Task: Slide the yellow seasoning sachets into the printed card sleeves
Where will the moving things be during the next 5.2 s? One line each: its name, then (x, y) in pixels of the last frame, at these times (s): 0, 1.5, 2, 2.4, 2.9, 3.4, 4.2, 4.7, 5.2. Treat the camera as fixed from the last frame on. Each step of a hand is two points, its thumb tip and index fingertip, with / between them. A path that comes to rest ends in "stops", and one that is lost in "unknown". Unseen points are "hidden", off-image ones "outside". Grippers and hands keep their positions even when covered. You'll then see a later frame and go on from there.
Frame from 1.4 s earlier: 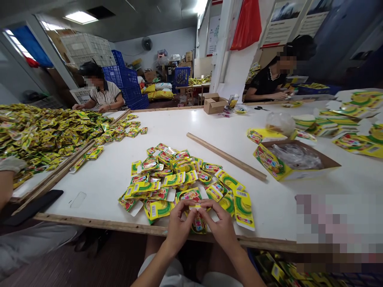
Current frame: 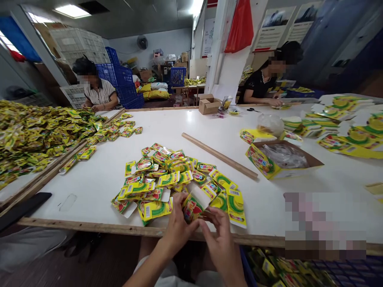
yellow-green printed card sleeve: (193, 207) (183, 219) (184, 218) (204, 227) hidden hidden hidden hidden hidden
yellow-green printed card sleeve: hidden hidden hidden (185, 210) (192, 216) (189, 217) (188, 217) (187, 218) hidden
yellow-green printed card sleeve: (209, 190) (209, 190) (209, 190) (209, 190) (209, 190) (209, 190) (209, 190) (209, 190) (205, 197)
left hand: (195, 215)/(185, 193) (182, 209)/(183, 206) (181, 208)/(183, 208) (179, 214)/(177, 200) (186, 212)/(188, 203) (186, 216)/(189, 213) (187, 212)/(189, 209) (186, 214)/(189, 212) (205, 213)/(202, 190)
right hand: (204, 219)/(208, 209) (190, 209)/(187, 207) (190, 208)/(187, 209) (214, 220)/(209, 216) (220, 227)/(216, 218) (195, 215)/(196, 207) (193, 212)/(191, 211) (193, 214)/(190, 212) unknown

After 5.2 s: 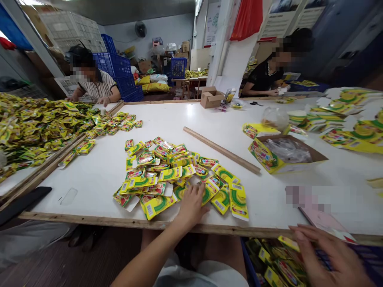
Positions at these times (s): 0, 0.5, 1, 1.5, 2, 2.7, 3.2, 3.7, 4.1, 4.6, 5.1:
yellow-green printed card sleeve: (208, 191) (191, 206) (187, 208) (185, 210) (185, 209) (184, 209) hidden hidden hidden hidden hidden
yellow-green printed card sleeve: (238, 203) (238, 203) (238, 203) (238, 203) (238, 203) (238, 203) (238, 203) (227, 198) (194, 209) stops
left hand: (208, 206)/(206, 184) (193, 207)/(189, 194) (185, 205)/(187, 196) (183, 202)/(184, 200) (182, 198)/(184, 198) (182, 202)/(186, 200) (185, 207)/(189, 203) (187, 213)/(188, 201) (191, 211)/(187, 195) (188, 202)/(190, 195) (190, 200)/(193, 199)

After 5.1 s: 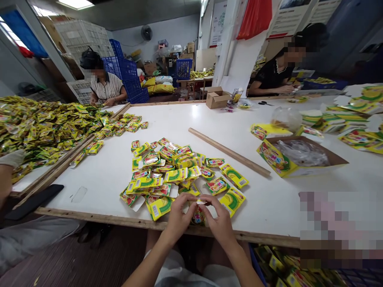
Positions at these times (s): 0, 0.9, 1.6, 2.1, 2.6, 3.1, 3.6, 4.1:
yellow-green printed card sleeve: (232, 201) (232, 201) (221, 208) (202, 213) (201, 216) (202, 215) (200, 215) hidden
yellow-green printed card sleeve: (160, 206) (160, 206) (160, 206) (160, 206) (160, 206) (160, 206) (160, 206) (168, 204)
left hand: (195, 202)/(199, 201) (194, 209)/(195, 200) (195, 213)/(198, 207) (200, 207)/(194, 195) (197, 203)/(197, 196) (200, 200)/(201, 198) (198, 207)/(201, 201) (164, 212)/(166, 202)
right hand: (202, 203)/(201, 198) (213, 208)/(210, 206) (231, 195)/(238, 202) (213, 206)/(213, 201) (208, 201)/(206, 197) (204, 201)/(203, 199) (207, 205)/(203, 203) (286, 239)/(281, 233)

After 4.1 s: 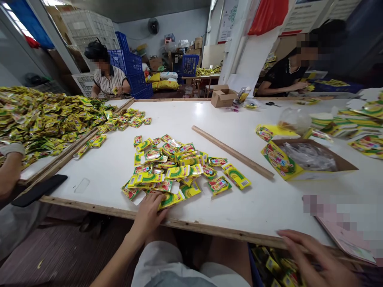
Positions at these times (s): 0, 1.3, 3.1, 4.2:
yellow-green printed card sleeve: (169, 199) (198, 212) hidden hidden
yellow-green printed card sleeve: hidden hidden (146, 182) (198, 209)
left hand: (165, 207)/(168, 197) (197, 200)/(198, 200) (143, 177)/(147, 171) (196, 206)/(199, 195)
right hand: (288, 241)/(283, 236) (203, 201)/(200, 198) unknown

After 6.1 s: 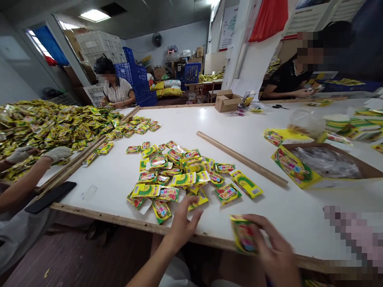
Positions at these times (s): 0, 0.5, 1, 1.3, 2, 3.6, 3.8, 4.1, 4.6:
yellow-green printed card sleeve: hidden (174, 174) (211, 218) (207, 218) (208, 219) hidden hidden hidden hidden
yellow-green printed card sleeve: (183, 180) (183, 180) (183, 180) (183, 180) (183, 180) (197, 179) (201, 181) (221, 206) (220, 214)
left hand: (199, 209)/(200, 198) (178, 177)/(179, 168) (208, 213)/(207, 203) (205, 213)/(205, 202) (205, 208)/(207, 206) (194, 185)/(190, 171) (196, 189)/(192, 174) (212, 216)/(209, 193) (206, 209)/(204, 208)
right hand: (253, 226)/(246, 220) (275, 261)/(275, 248) (219, 214)/(217, 204) (213, 205)/(208, 206) (211, 208)/(209, 206) unknown

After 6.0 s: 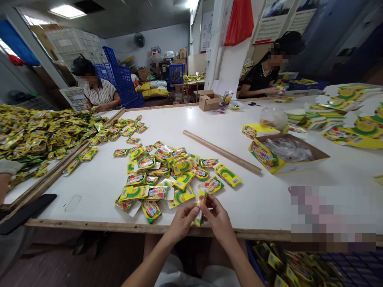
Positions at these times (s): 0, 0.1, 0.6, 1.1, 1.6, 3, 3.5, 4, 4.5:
yellow-green printed card sleeve: (200, 207) (200, 204) (196, 211) (189, 211) (187, 211) hidden hidden hidden hidden
yellow-green printed card sleeve: (157, 192) (157, 192) (157, 192) (157, 192) (157, 192) (169, 193) (186, 211) stops
left hand: (199, 207)/(206, 211) (195, 203)/(203, 205) (193, 215)/(194, 201) (187, 207)/(188, 200) (186, 201)/(188, 199) (176, 200)/(165, 181) (184, 208)/(182, 198) (186, 200)/(185, 197) (186, 196)/(187, 197)
right hand: (201, 203)/(203, 195) (201, 201)/(206, 195) (201, 205)/(206, 196) (193, 197)/(191, 197) (191, 201)/(190, 199) unknown

